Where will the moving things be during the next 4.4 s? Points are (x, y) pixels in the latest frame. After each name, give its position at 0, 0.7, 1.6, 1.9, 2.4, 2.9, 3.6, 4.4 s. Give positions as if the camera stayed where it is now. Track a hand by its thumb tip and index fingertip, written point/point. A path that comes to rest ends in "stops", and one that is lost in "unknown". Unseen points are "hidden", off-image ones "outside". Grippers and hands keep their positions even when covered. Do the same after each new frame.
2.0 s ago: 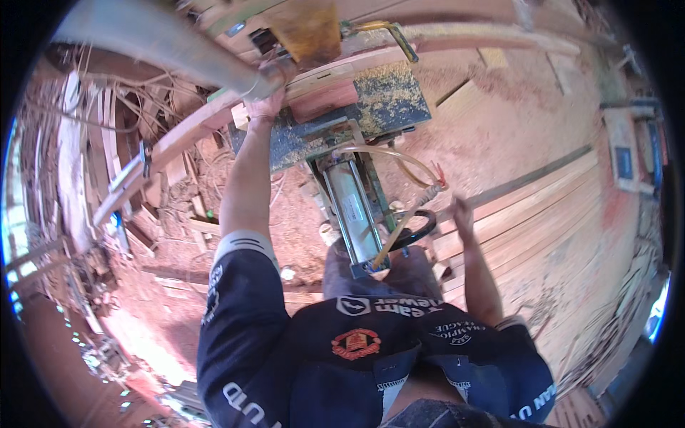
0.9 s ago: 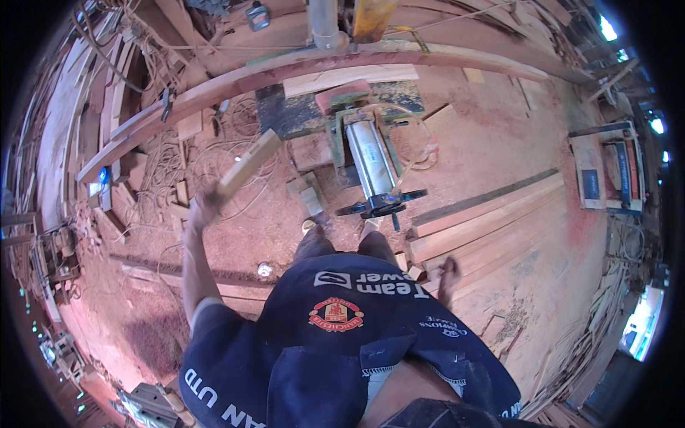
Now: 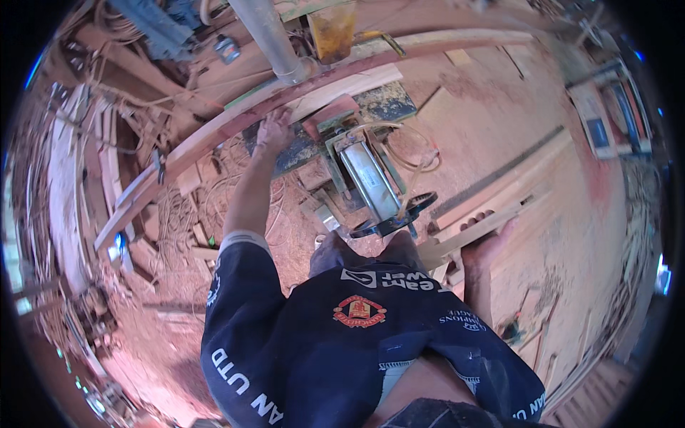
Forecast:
short wooden piece with mortise slot: (476, 230) (438, 302) (431, 279) (429, 280) (462, 248) (494, 203) (465, 245) (461, 244)
long pale wooden plank: (340, 90) (349, 88) (306, 111) (234, 184) (259, 263) (372, 164) (448, 218) (452, 214)
left hand: (289, 127)/(291, 109) (298, 109)/(308, 94) (273, 132)/(277, 115) (208, 209)/(207, 192) (254, 293)/(246, 285) (412, 231)/(389, 205) (448, 274)/(445, 237) (437, 285)/(442, 242)
right hand: (517, 221)/(487, 217) (463, 306)/(440, 295) (468, 273)/(435, 267) (465, 271)/(435, 264) (497, 249)/(469, 230) (514, 207)/(493, 165) (491, 226)/(461, 200) (476, 226)/(452, 209)

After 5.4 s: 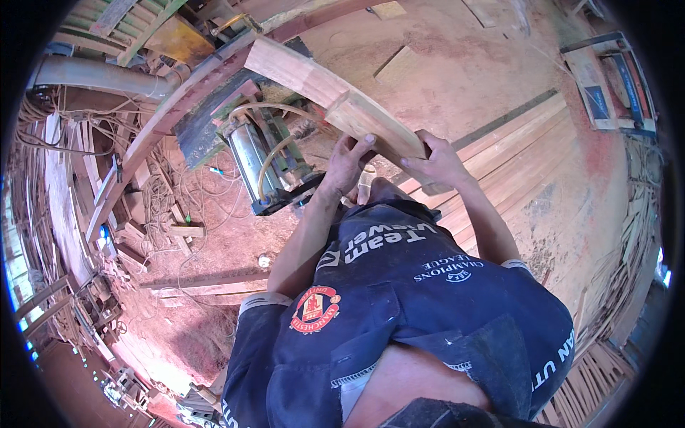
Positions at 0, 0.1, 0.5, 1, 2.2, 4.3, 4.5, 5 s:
short wooden piece with mortise slot: (382, 131) (380, 131) (382, 108) (318, 52) (257, 54) (242, 60) stops
long pale wooden plank: (326, 91) (326, 97) (340, 89) (289, 60) (249, 61) (233, 74) stops
left hand: (368, 134)/(371, 127) (372, 137)/(373, 132) (372, 191)/(372, 177) (371, 166)/(366, 156) (351, 146)/(344, 140) (344, 201)/(339, 190) (274, 237)/(272, 217) (290, 208)/(281, 196)
right hand: (404, 164)/(410, 143) (407, 156)/(416, 136) (410, 126)/(418, 106) (348, 63)/(349, 50) (290, 50)/(304, 30) (329, 102)/(330, 110) (350, 103)/(354, 112) (322, 191)/(324, 172)

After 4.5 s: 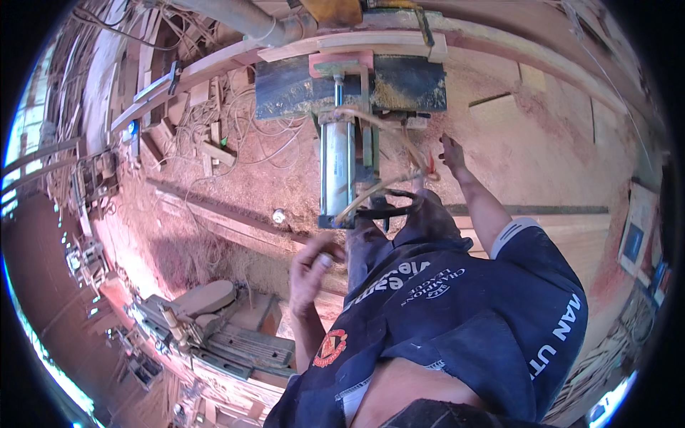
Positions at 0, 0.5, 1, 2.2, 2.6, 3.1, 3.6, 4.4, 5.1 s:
black machine handwheel: (380, 204) (363, 208) (362, 206) (365, 207) stops
left hand: (329, 260)/(333, 235) (342, 210)/(339, 192) (350, 213)/(351, 203) (346, 212)/(345, 197) (345, 216)/(343, 191) stops
right hand: (444, 133)/(441, 140) (383, 215)/(394, 198) (387, 202)/(393, 198) (363, 215)/(380, 207) (370, 211)/(379, 206) (373, 211)/(376, 206) stops

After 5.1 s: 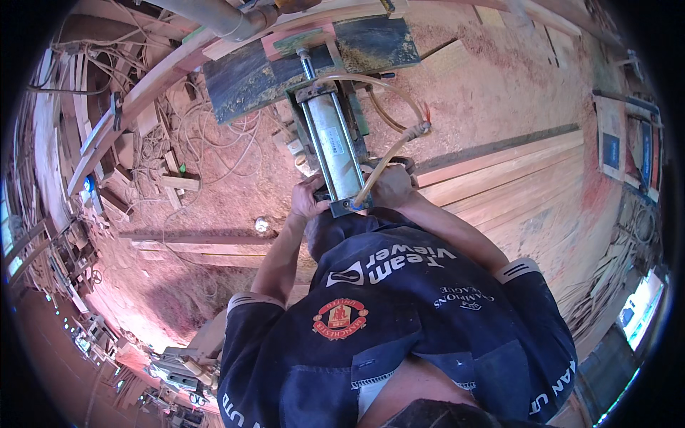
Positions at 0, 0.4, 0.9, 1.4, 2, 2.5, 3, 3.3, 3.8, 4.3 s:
right hand: (368, 187)/(371, 184) (364, 184)/(362, 177) (361, 189)/(356, 175) (363, 183)/(362, 175) (361, 187)/(368, 183) (367, 186)/(370, 182) (439, 66)/(450, 55) (362, 11)/outside (359, 14)/outside outside

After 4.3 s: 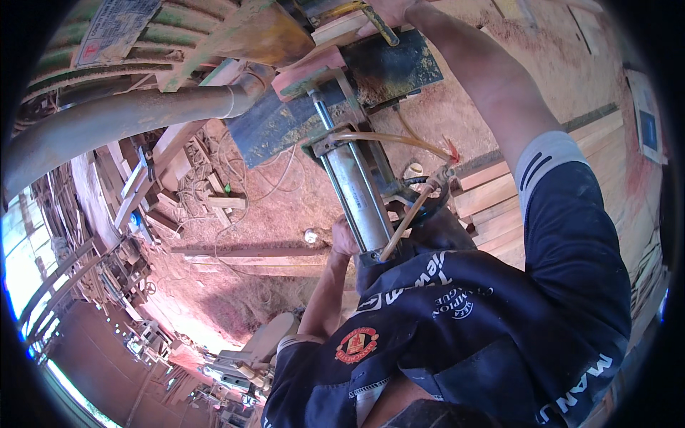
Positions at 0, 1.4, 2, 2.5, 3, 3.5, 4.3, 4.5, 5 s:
left hand: (368, 230)/(369, 218) (366, 229)/(366, 217) (366, 237)/(366, 224) (365, 238)/(366, 224) (367, 240)/(367, 225) (369, 242)/(370, 227) stops
right hand: (360, 16)/outside (365, 31)/outside (364, 30)/outside (359, 17)/outside (359, 23)/outside (362, 33)/outside stops

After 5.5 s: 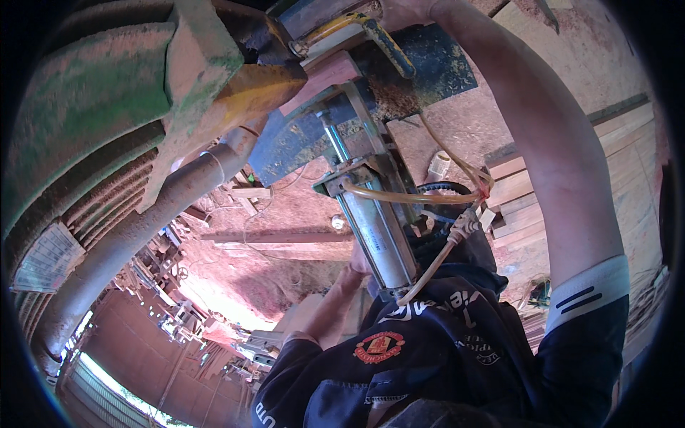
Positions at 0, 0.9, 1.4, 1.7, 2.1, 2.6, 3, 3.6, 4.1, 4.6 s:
left hand: (390, 261)/(395, 239) (393, 263)/(398, 239) (393, 266)/(399, 241) (393, 266)/(399, 241) (390, 266)/(397, 241) (390, 266)/(397, 240) (390, 268)/(397, 241) (393, 256)/(402, 232) (394, 248)/(395, 225) (395, 246)/(397, 227)

